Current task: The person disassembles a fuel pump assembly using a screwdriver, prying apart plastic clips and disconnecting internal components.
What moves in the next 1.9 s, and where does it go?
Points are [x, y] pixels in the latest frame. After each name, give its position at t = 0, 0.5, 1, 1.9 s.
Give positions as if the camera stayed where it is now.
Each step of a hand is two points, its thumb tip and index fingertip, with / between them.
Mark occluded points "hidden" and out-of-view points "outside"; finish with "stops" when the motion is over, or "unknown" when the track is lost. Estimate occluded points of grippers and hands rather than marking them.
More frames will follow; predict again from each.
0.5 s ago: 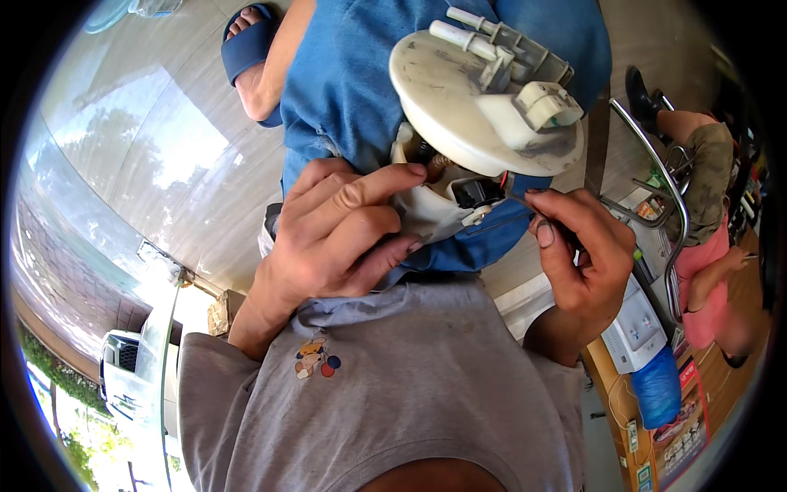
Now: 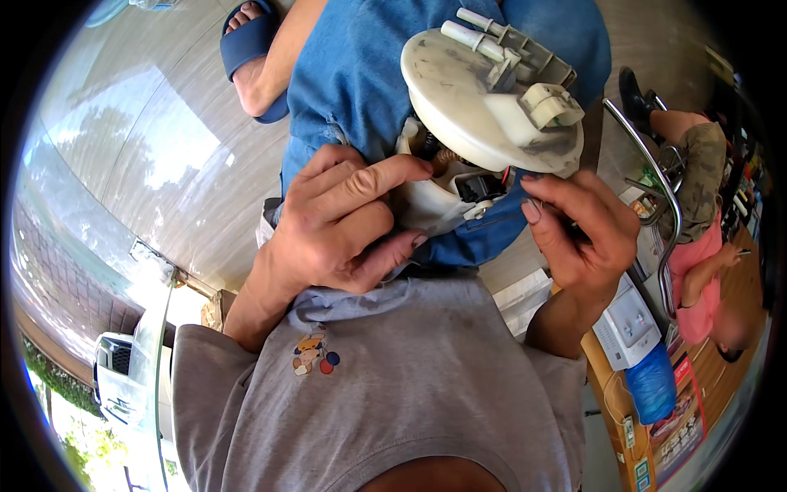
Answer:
white plastic fuel pump assembly: [475, 139] [468, 140] [470, 138] [457, 143]
small dark-handled screwdriver: [559, 219] [500, 217] hidden hidden
left hand: [409, 234]/[371, 230] [401, 223]/[362, 224] [403, 210]/[362, 218] [404, 198]/[384, 192]
right hand: [533, 204]/[533, 182] [494, 198]/[481, 171] [513, 188]/[507, 173] [490, 154]/[508, 50]

